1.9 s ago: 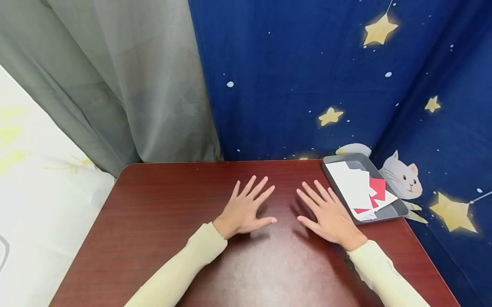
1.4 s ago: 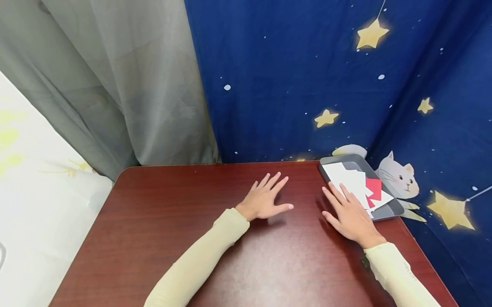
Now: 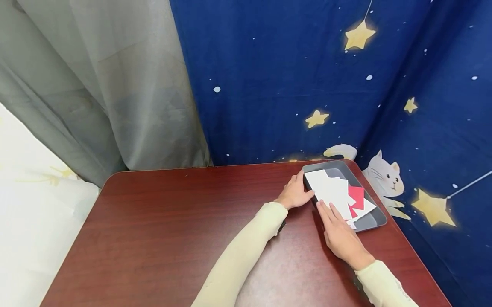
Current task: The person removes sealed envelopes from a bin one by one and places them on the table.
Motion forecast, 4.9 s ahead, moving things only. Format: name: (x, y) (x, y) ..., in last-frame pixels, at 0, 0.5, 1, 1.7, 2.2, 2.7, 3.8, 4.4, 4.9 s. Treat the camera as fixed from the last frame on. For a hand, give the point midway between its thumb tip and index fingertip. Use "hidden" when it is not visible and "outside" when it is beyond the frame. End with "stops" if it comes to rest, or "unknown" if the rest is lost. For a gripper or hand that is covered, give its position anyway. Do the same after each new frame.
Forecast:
gray tray: (343, 195) (337, 204) (328, 210) (308, 218) (296, 223) (278, 224) (253, 232) (251, 239) (251, 241)
white envelope: (324, 194) (317, 201) (308, 207) (288, 217) (275, 223) (260, 228) (237, 244) (236, 252) (236, 254)
left hand: (304, 179) (298, 181) (288, 185) (271, 189) (255, 197) (230, 208) (203, 243) (202, 249) (203, 252)
right hand: (319, 217) (311, 229) (299, 237) (281, 254) (273, 266) (264, 277) (263, 275) (263, 260) (249, 254)

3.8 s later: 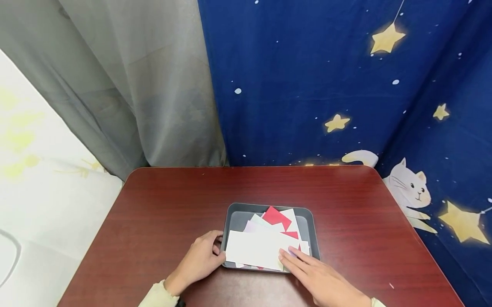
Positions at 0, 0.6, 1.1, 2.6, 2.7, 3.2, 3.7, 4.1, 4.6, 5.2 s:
gray tray: (271, 237) (268, 244) (268, 246) (267, 250) (267, 250) (270, 249) (270, 249) (269, 249) (268, 250) (265, 253)
white envelope: (254, 249) (254, 257) (254, 259) (251, 261) (251, 261) (252, 259) (257, 260) (257, 259) (260, 253) (273, 228)
lavender envelope: (269, 243) (269, 250) (269, 252) (268, 256) (267, 256) (269, 254) (270, 254) (269, 254) stops
left hand: (219, 245) (218, 252) (219, 255) (216, 260) (216, 259) (226, 250) (236, 243) (222, 239) (220, 241) (216, 244)
right hand: (280, 282) (280, 267) (266, 259) (255, 269) (255, 269) (257, 268) (260, 268) (261, 266) (264, 260) (276, 237)

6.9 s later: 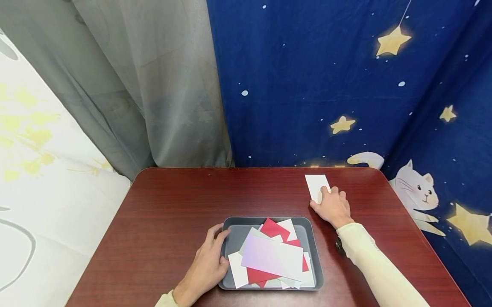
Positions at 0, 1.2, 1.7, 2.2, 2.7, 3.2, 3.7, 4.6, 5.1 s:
lavender envelope: (272, 258) (272, 258) (272, 258) (272, 258) (272, 258) (273, 257) (272, 256) (274, 254) (276, 245)
right hand: (314, 196) (314, 196) (311, 204) (296, 221) (280, 247) (272, 262) (270, 265) (272, 261) (274, 252)

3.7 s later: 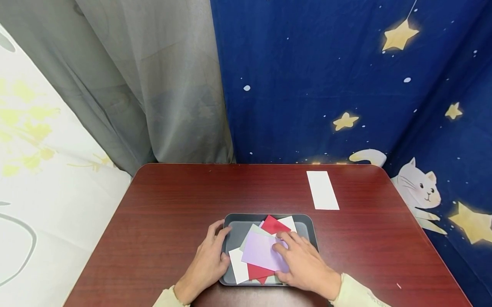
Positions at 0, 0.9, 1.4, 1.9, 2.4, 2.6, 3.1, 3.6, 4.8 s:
lavender envelope: (272, 253) (275, 251) (276, 242) (282, 225) (296, 207) (302, 202) (318, 191) (336, 186) (352, 189)
right hand: (271, 262) (273, 258) (275, 250) (283, 235) (297, 217) (303, 212) (318, 202) (333, 196) (344, 193)

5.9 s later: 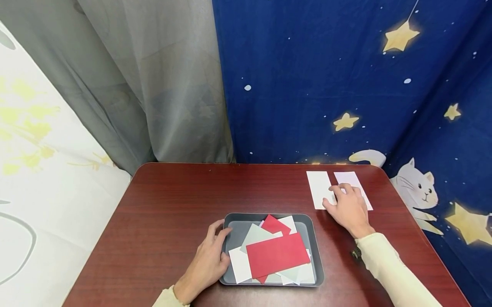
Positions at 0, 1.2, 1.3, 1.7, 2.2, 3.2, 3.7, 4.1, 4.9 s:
red envelope: (278, 255) (278, 255) (278, 255) (277, 255) (277, 257) (277, 253) (282, 236) (290, 226) (312, 205)
right hand: (325, 195) (273, 245) (271, 249) (270, 263) (271, 265) (270, 260) (276, 244) (284, 233) (309, 211)

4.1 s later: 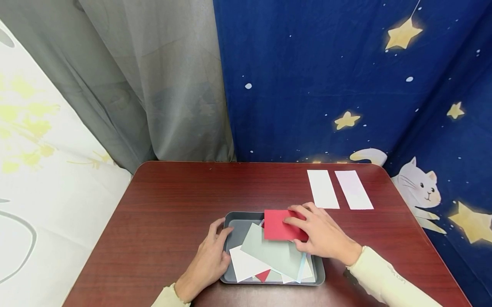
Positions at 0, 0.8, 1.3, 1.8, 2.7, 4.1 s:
red envelope: (291, 225) (314, 204) (331, 196) (351, 190) (382, 193) (384, 197)
right hand: (285, 232) (310, 210) (329, 200) (349, 195) (377, 192) (348, 191)

